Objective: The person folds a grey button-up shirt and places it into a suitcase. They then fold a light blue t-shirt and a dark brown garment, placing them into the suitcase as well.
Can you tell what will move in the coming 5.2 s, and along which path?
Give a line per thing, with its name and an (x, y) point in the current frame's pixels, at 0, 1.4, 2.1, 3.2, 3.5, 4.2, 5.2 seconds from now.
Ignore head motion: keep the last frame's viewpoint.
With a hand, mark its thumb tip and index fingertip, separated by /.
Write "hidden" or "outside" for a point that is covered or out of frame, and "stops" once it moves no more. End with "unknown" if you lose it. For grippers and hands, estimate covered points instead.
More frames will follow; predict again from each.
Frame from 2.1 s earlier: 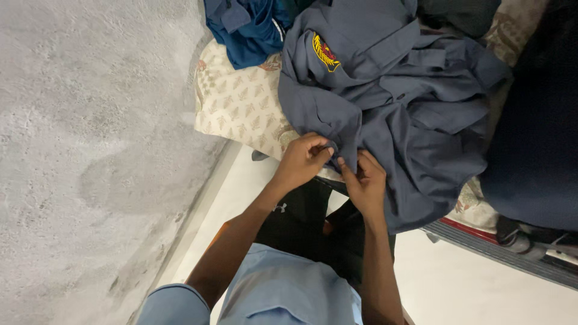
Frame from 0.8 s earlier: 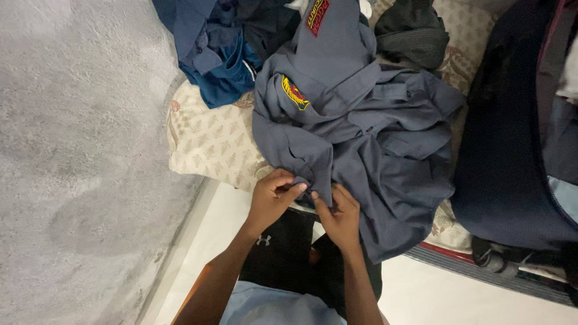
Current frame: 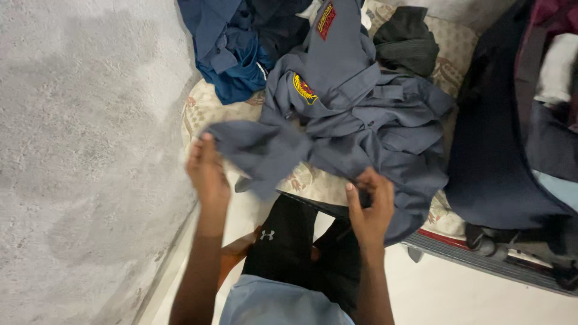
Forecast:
grey button-up shirt with badges: (352, 126) (357, 131) (346, 145) (314, 148) (311, 119) (312, 107) (330, 106)
left hand: (208, 135)/(210, 139) (265, 125)/(252, 132) (297, 128)/(276, 115) (126, 124)/(127, 107) (238, 89)/(165, 65) (266, 83)/(232, 52) (305, 111)/(322, 84)
right hand: (349, 186)/(365, 171) (441, 213)/(437, 197) (441, 213)/(430, 194) (374, 203)/(386, 197) (436, 146)/(434, 150) (396, 118)/(408, 112) (406, 115)/(400, 114)

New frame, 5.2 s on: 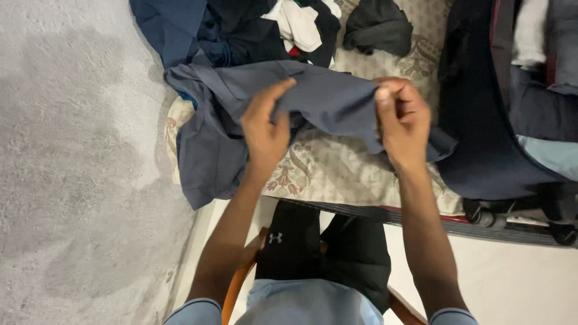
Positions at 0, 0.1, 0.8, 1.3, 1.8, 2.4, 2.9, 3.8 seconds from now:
grey button-up shirt with badges: (303, 101) (298, 107) (290, 110) (284, 117) (290, 124) (286, 123) (295, 119) (340, 153)
left hand: (279, 110)/(287, 81) (263, 105)/(268, 73) (209, 84)/(207, 57) (191, 112)/(188, 86) (195, 149)/(195, 125) (220, 134)/(223, 110) (260, 127)/(258, 104) (327, 205)/(329, 173)
right hand: (381, 94)/(376, 94) (360, 118)/(361, 109) (332, 163)/(336, 147) (332, 209)/(335, 205) (335, 204)/(339, 195) (352, 186)/(363, 179) (314, 182)/(369, 137) (359, 159)/(353, 141)

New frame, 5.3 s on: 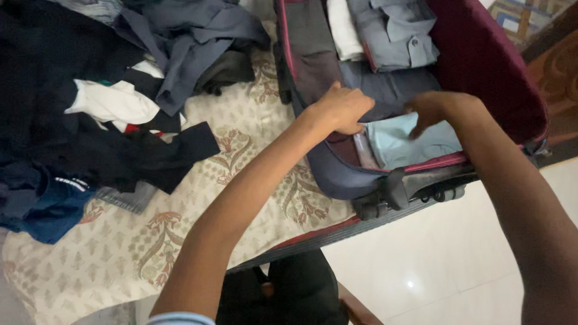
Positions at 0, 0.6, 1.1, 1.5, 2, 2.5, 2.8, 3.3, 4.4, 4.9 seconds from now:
light blue t-shirt: (411, 142) (420, 134) (403, 126) outside (170, 236) (205, 234) (203, 250) (187, 262) (196, 210) (140, 222)
left hand: (363, 130)/(369, 108) (380, 134)/(382, 87) (379, 35)/(363, 13) (237, 52)/(226, 57) (162, 173)/(165, 155) (166, 223)/(149, 212) (205, 278)/(185, 248) (154, 238)/(150, 231) (178, 178)/(170, 177) (42, 153)/(49, 149)
right hand: (416, 140)/(408, 115) (423, 121)/(423, 97) (433, 75)/(462, 46) (326, 162)/(355, 95) (253, 199)/(246, 186) (273, 209)/(274, 206) (275, 213)/(274, 204) (262, 218)/(259, 186) (230, 179)/(218, 168) (253, 122)/(244, 120)

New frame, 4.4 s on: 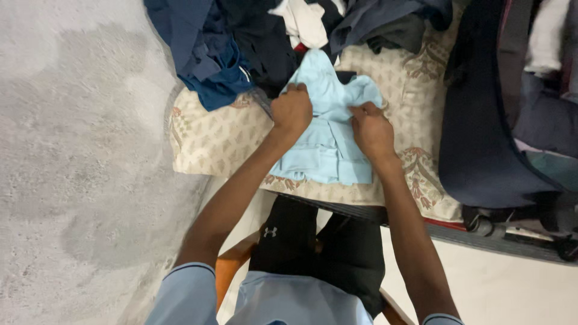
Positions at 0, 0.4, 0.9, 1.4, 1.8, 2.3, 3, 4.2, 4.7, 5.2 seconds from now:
light blue t-shirt: (329, 126) (344, 93) (404, 27) (377, 119) (413, 96) (409, 113) (348, 141) outside outside outside
left hand: (304, 97)/(299, 92) (250, 9)/(255, 8) unknown
right hand: (354, 120)/(350, 104) (438, 71)/(433, 64) outside (404, 25)/outside outside outside (354, 138)/(357, 122) (347, 202)/(354, 176) (331, 222)/(340, 187) (330, 225)/(340, 189)

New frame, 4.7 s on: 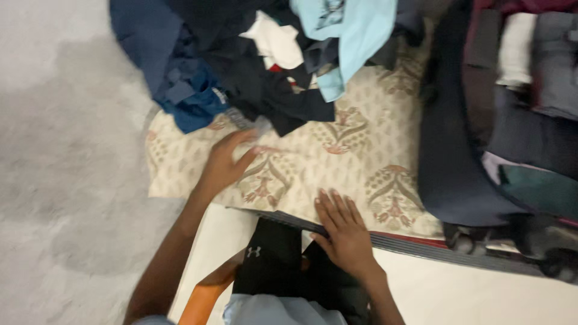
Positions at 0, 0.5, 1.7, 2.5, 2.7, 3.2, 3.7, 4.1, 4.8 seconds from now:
teal printed t-shirt: (540, 188) (540, 188) (540, 188) (549, 195) (553, 157) outside outside outside (329, 190)
left hand: (258, 150)/(253, 131) (217, 174)/(196, 148) (532, 159)/(559, 128) (504, 155)/(506, 140) (524, 154)/(541, 117) (548, 88)/(573, 80) outside outside (306, 155)/(291, 136)
right hand: (311, 233)/(318, 198) (311, 236)/(318, 199) (552, 150)/(557, 133) (549, 180)/(544, 167) (563, 142)/(572, 133) (571, 133)/outside outside outside (373, 170)/(383, 153)

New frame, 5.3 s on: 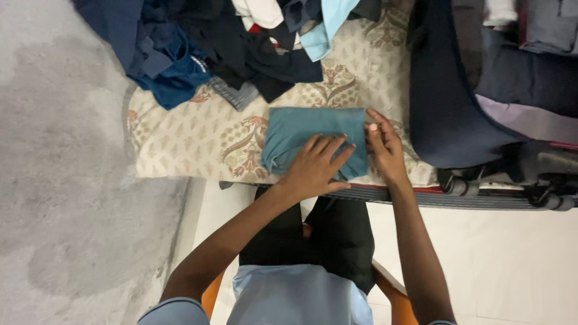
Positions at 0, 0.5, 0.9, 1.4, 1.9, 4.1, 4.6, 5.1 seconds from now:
teal printed t-shirt: (314, 142) (317, 140) (308, 129) (318, 106) (306, 82) outside outside outside
left hand: (349, 185)/(351, 147) (331, 135)/(332, 124) (288, 69)/(295, 60) (203, 40)/(220, 27) outside outside outside outside
right hand: (372, 127)/(369, 111) (365, 133)/(365, 112) (348, 148)/(355, 124) (417, 79)/(431, 59) (365, 79)/(375, 59) unknown

